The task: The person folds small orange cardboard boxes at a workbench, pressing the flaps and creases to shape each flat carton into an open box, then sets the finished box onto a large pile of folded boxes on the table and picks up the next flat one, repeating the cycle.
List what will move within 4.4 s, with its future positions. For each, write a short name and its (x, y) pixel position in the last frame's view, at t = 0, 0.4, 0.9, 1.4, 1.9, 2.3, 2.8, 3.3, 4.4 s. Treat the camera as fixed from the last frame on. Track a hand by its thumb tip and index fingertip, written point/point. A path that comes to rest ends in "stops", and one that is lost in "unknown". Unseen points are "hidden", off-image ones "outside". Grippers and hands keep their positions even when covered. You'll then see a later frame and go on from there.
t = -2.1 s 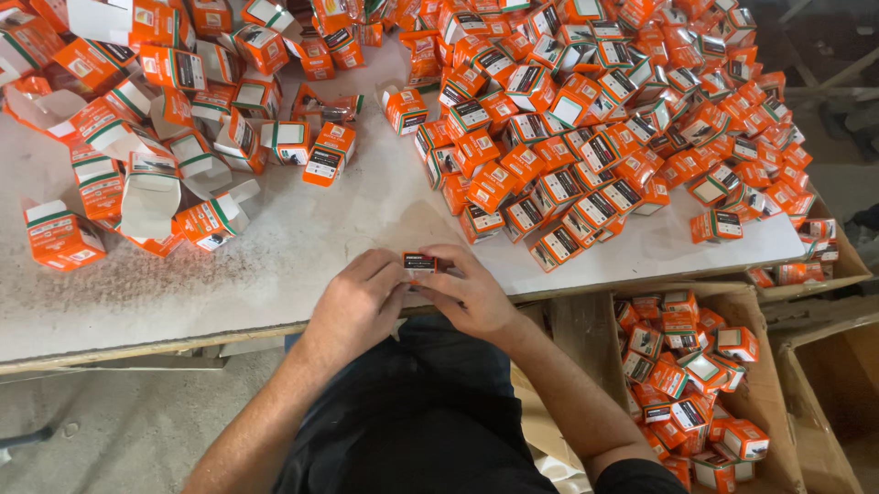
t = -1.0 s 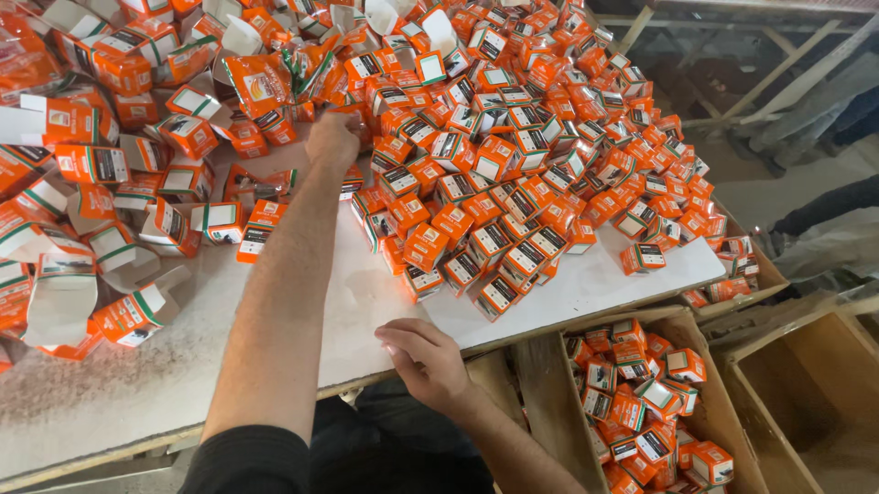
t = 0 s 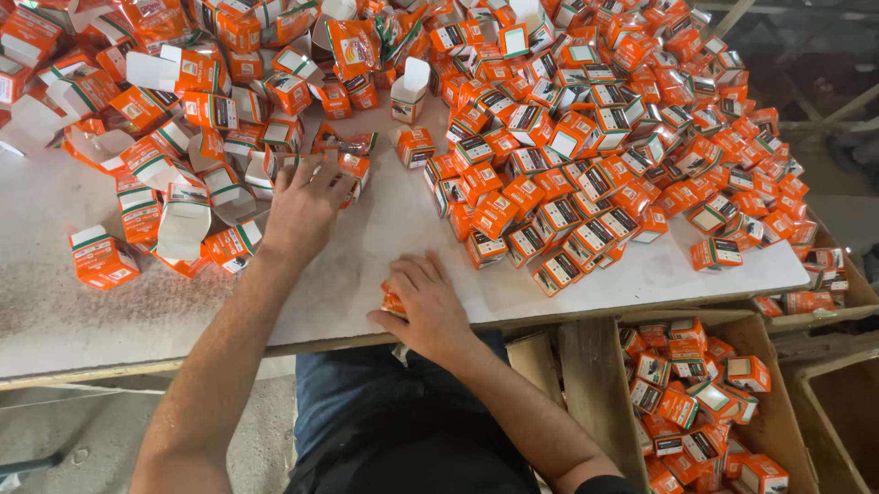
orange plastic packet: (394, 299) (436, 289) (432, 283) (451, 268) (402, 283) (400, 283) hidden hidden hidden
small orange carton: (346, 176) (371, 286) (393, 278) (400, 275) (396, 272) (402, 276) (412, 280) (409, 276) (426, 281)
left hand: (333, 195)/(349, 174) (362, 275)/(365, 262) (385, 285)/(369, 288) (411, 305)/(394, 248) (409, 305)/(397, 267) (415, 306)/(387, 270) (412, 309)/(407, 279) (410, 303)/(398, 275) (389, 274)/(386, 252)
right hand: (376, 317)/(389, 282) (429, 275)/(419, 273) (415, 279)/(419, 264) (443, 282)/(463, 238) (411, 306)/(411, 266) (411, 285)/(404, 269) (418, 282)/(408, 270) (426, 294)/(412, 271) (431, 301)/(426, 277)

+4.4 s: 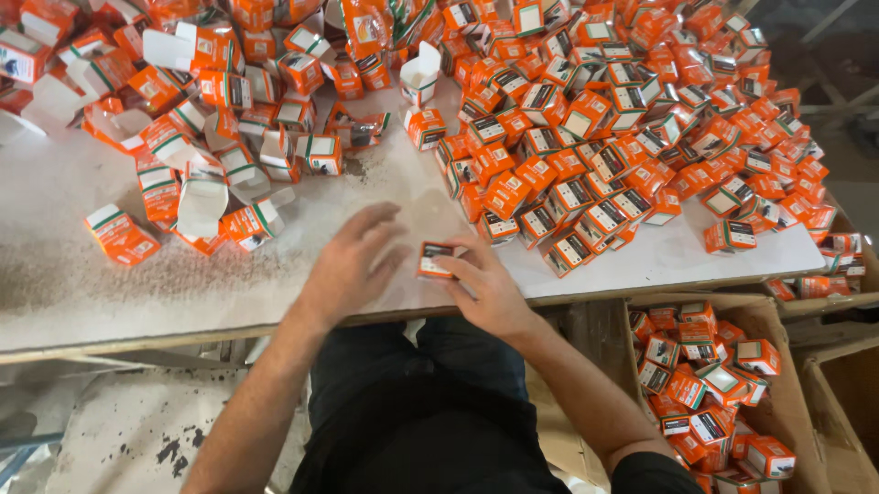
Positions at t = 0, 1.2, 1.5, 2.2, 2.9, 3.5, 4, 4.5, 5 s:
orange plastic packet: (354, 129) (414, 275) (448, 278) hidden hidden hidden hidden hidden hidden
small orange carton: (319, 154) (353, 201) (403, 243) (425, 275) (418, 260) (425, 253) (434, 250) (436, 268) (432, 271)
left hand: (401, 254)/(399, 232) (368, 224)/(337, 186) (408, 272)/(395, 233) (429, 316)/(408, 292) (420, 296)/(413, 247) (429, 291)/(420, 255) (423, 290)/(426, 264) (431, 294)/(421, 277) (430, 294)/(418, 273)
right hand: (443, 282)/(438, 258) (432, 283)/(408, 259) (415, 288)/(428, 255) (442, 262)/(443, 255) (427, 300)/(424, 268) (425, 269)/(425, 251) (431, 278)/(429, 249) (440, 276)/(448, 239) (434, 282)/(429, 262)

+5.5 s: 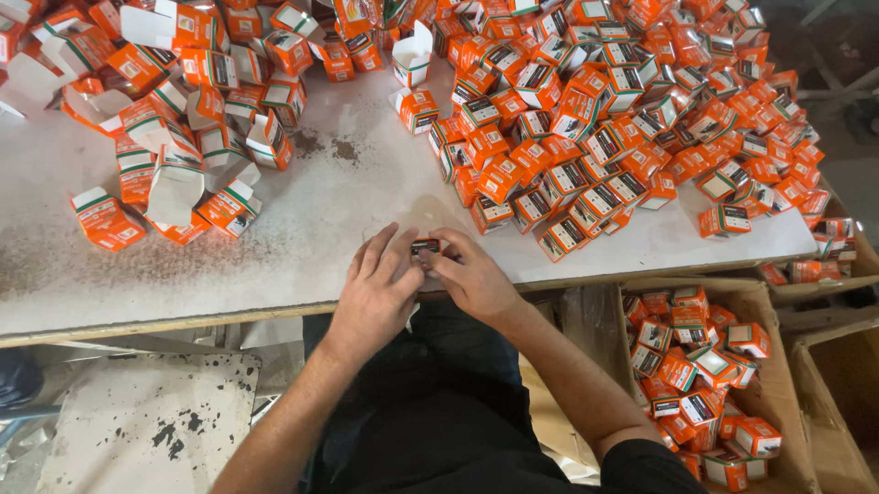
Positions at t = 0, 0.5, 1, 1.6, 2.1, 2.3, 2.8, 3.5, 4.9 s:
orange plastic packet: (354, 14) outside (398, 105) (437, 242) (446, 236) (439, 244) (437, 241) (447, 245) hidden
small orange carton: (418, 110) (418, 110) (418, 110) (418, 110) (410, 246) (401, 245) (403, 247) (409, 244) (414, 237)
left hand: (418, 286)/(421, 266) (361, 37)/outside (377, 111)/(375, 85) (385, 110)/(383, 70) (381, 257)/(391, 244) (375, 279)/(382, 262) (387, 284)/(392, 262) (417, 270)/(404, 218) (409, 275)/(412, 250)
right hand: (439, 274)/(420, 255) (508, 208)/(507, 192) (425, 250)/(443, 196) (429, 242)/(423, 232) (417, 244)/(437, 212) (414, 242)/(425, 218) (422, 241)/(427, 228) (436, 269)/(454, 225) (424, 267)/(418, 237)

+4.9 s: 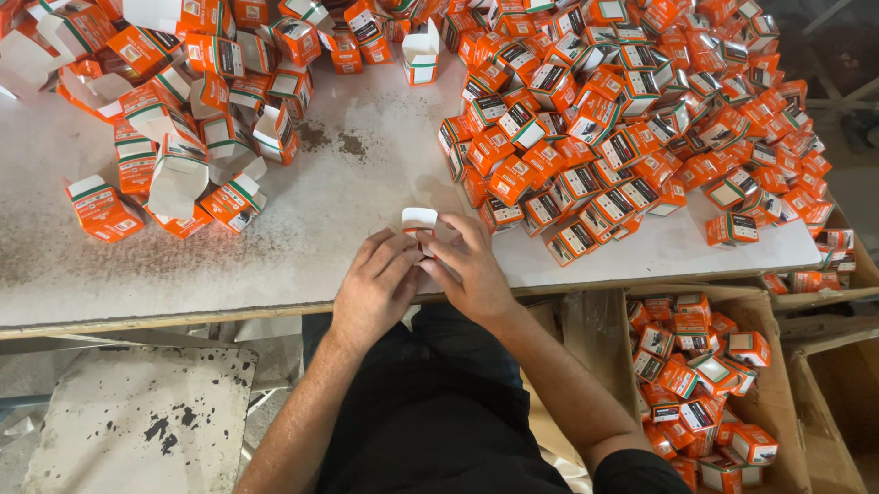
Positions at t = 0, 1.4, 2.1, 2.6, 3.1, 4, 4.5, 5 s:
small orange carton: (419, 236) (415, 254) (567, 124) (569, 139) stops
small orange carton: (420, 56) (420, 56) (420, 56) (420, 56) (420, 56) (420, 56) (341, 248) (407, 283)
orange plastic packet: hidden hidden hidden hidden (403, 98) (437, 195) (456, 272) (470, 274)
left hand: (413, 274)/(418, 250) (418, 277)/(411, 254) (401, 189)/(376, 140) (439, 27)/outside (381, 108)/(398, 89) (402, 219)/(417, 186) (406, 297)/(418, 267) (386, 295)/(400, 255)
right hand: (429, 266)/(423, 237) (423, 262)/(412, 246) (560, 194)/(563, 170) (496, 270)/(498, 263) (501, 267)/(503, 260) (426, 263)/(464, 198) (443, 276)/(454, 245) (450, 260)/(443, 258)

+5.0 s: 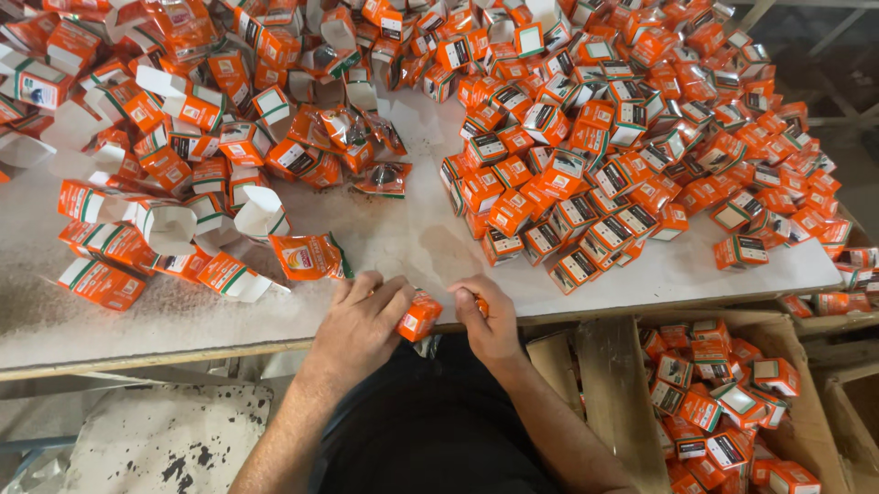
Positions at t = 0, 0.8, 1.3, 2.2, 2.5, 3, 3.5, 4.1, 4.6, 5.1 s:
small orange carton: (418, 316) (435, 298) (426, 287) (428, 283) (434, 276) (437, 275) (440, 269) (437, 276) (436, 286) (430, 290)
orange plastic packet: (479, 305) (470, 299) (463, 296) (434, 286) (440, 279) hidden hidden hidden hidden hidden
left hand: (396, 327)/(409, 288) (407, 332)/(433, 300) (416, 323)/(405, 299) (434, 310)/(424, 262) (432, 309)/(424, 273) (431, 310)/(428, 278) (429, 305)/(432, 279) (434, 306)/(430, 286) (430, 308)/(411, 278) (431, 307)/(417, 282)
right hand: (459, 291)/(453, 290) (444, 306)/(437, 288) (445, 285)/(443, 273) (436, 301)/(428, 273) (436, 296)/(432, 265) (441, 280)/(435, 269) (446, 283)/(452, 253) (440, 284)/(445, 267) (432, 298)/(426, 276) (433, 298)/(421, 277)

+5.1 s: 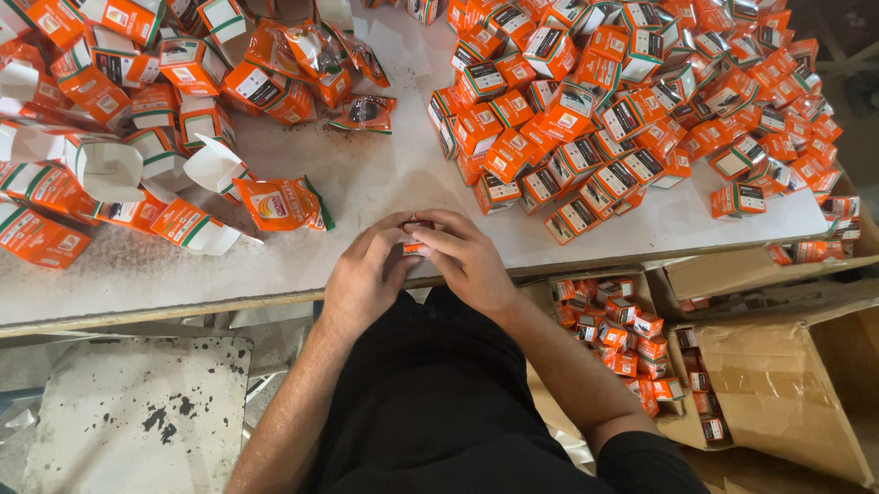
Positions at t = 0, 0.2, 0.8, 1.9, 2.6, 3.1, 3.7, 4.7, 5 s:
small orange carton: (415, 240) (416, 240) (540, 190) hidden hidden hidden hidden hidden hidden
orange plastic packet: (283, 203) (283, 203) (278, 201) (466, 238) (456, 235) (426, 238) (421, 247) (432, 234) hidden
small orange carton: (216, 165) (216, 165) (216, 165) (390, 234) (418, 237) (413, 250) (420, 235) (428, 231) (429, 232)
left hand: (417, 259)/(402, 233) (413, 261)/(407, 246) (282, 238)/(289, 198) (379, 235)/(375, 223) (426, 268)/(395, 263) (426, 265)/(412, 230) (422, 270)/(411, 231) (430, 261)/(423, 240) (428, 262)/(422, 242)
right hand: (420, 249)/(406, 227) (424, 262)/(406, 235) (539, 208)/(545, 181) (446, 231)/(434, 214) (442, 224)/(449, 201) (426, 238)/(430, 207) (427, 263)/(422, 231) (447, 257)/(442, 233) (433, 235)/(439, 195)

